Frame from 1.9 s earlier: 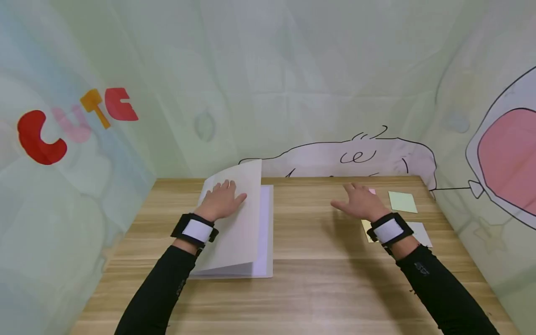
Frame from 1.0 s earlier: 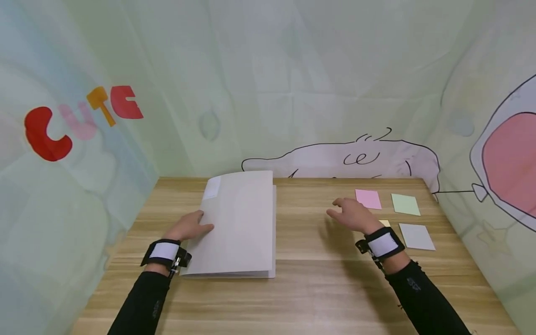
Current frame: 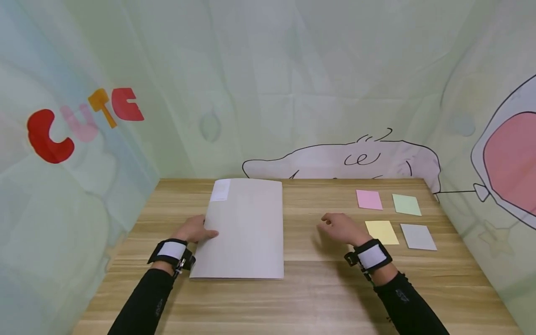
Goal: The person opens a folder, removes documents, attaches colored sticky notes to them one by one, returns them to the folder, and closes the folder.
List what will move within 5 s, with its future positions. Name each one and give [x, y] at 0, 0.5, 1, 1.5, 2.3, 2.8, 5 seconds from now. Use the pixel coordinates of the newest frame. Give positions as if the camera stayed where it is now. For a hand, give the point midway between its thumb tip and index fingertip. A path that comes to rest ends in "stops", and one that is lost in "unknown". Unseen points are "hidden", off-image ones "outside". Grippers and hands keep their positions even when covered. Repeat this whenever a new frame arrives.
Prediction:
white folder with metal clip: [242, 228] [256, 229] [271, 230] [284, 231] [309, 231] [312, 230] [312, 217]
left hand: [203, 226] [216, 227] [230, 229] [242, 228] [267, 226] [274, 231] [271, 246]
right hand: [309, 221] [304, 224] [306, 229] [312, 232] [329, 235] [327, 240] [320, 242]

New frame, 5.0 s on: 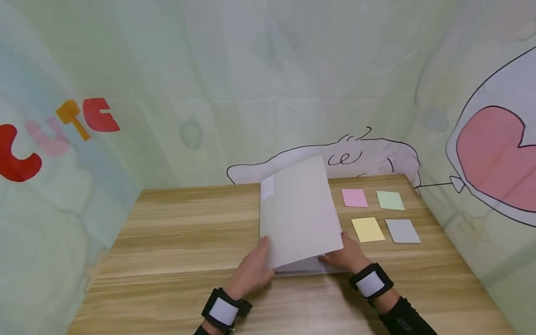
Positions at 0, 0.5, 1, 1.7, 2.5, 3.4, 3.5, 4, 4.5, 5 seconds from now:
white folder with metal clip: [299, 219] [283, 216] [263, 226] [245, 224] [244, 227] [247, 230] [247, 228] [248, 221] [244, 215] [244, 215]
left hand: [259, 252] [251, 249] [241, 246] [209, 240] [166, 243] [228, 252] [237, 249] [248, 238] [262, 224] [262, 225]

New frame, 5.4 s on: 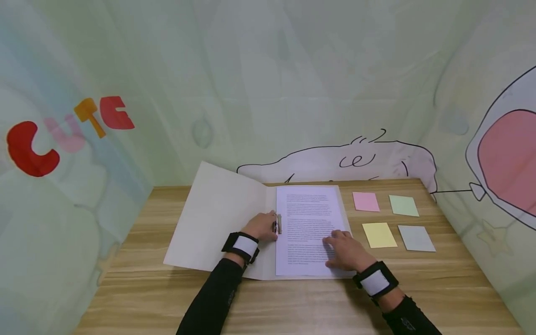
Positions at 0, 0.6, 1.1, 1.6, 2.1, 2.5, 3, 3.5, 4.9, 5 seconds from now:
left hand: [266, 230] [263, 231] [264, 231] [268, 220] [268, 219] [268, 208] [268, 201] [268, 200] [276, 240] [276, 247]

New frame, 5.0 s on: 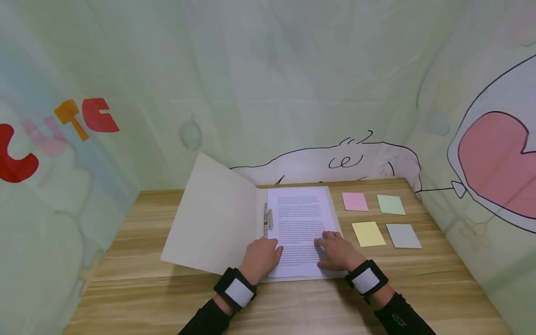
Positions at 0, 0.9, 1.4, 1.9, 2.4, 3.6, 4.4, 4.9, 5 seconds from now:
white folder with metal clip: [250, 225] [250, 225] [249, 226] [249, 226] [248, 227] [212, 229] [178, 229] [163, 229] [161, 229]
left hand: [268, 249] [232, 297] [228, 260] [224, 250] [217, 253] [164, 257] [129, 257] [112, 257] [108, 258]

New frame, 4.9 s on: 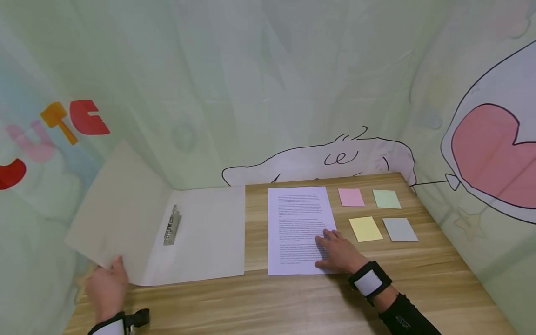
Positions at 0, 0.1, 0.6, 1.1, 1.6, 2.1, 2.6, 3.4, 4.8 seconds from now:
white folder with metal clip: [159, 232] [156, 233] [149, 233] [143, 233] [138, 234] stops
yellow sticky note pad: [366, 229] [366, 229] [366, 229] [366, 229] [366, 229] [366, 229] [366, 229] [366, 229] [357, 216]
left hand: [106, 263] [103, 264] [93, 264] [85, 265] [84, 271] [100, 277] [201, 250] [274, 250] [277, 245]
right hand: [305, 250] [305, 250] [306, 250] [305, 250] [306, 251] [306, 251] [305, 251] [336, 229] [350, 223]

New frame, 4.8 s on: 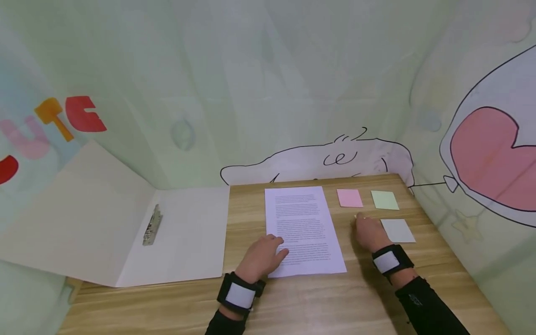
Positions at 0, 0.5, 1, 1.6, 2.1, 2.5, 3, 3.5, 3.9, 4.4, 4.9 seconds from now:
yellow sticky note pad: [356, 217] [348, 212] [310, 218] [290, 228] stops
left hand: [275, 245] [285, 246] [290, 227] [279, 220] [275, 219] [275, 217] [275, 217] [275, 217] [276, 218] stops
right hand: [348, 223] [342, 222] [301, 222] [276, 232] [277, 237] [279, 238] [284, 232] stops

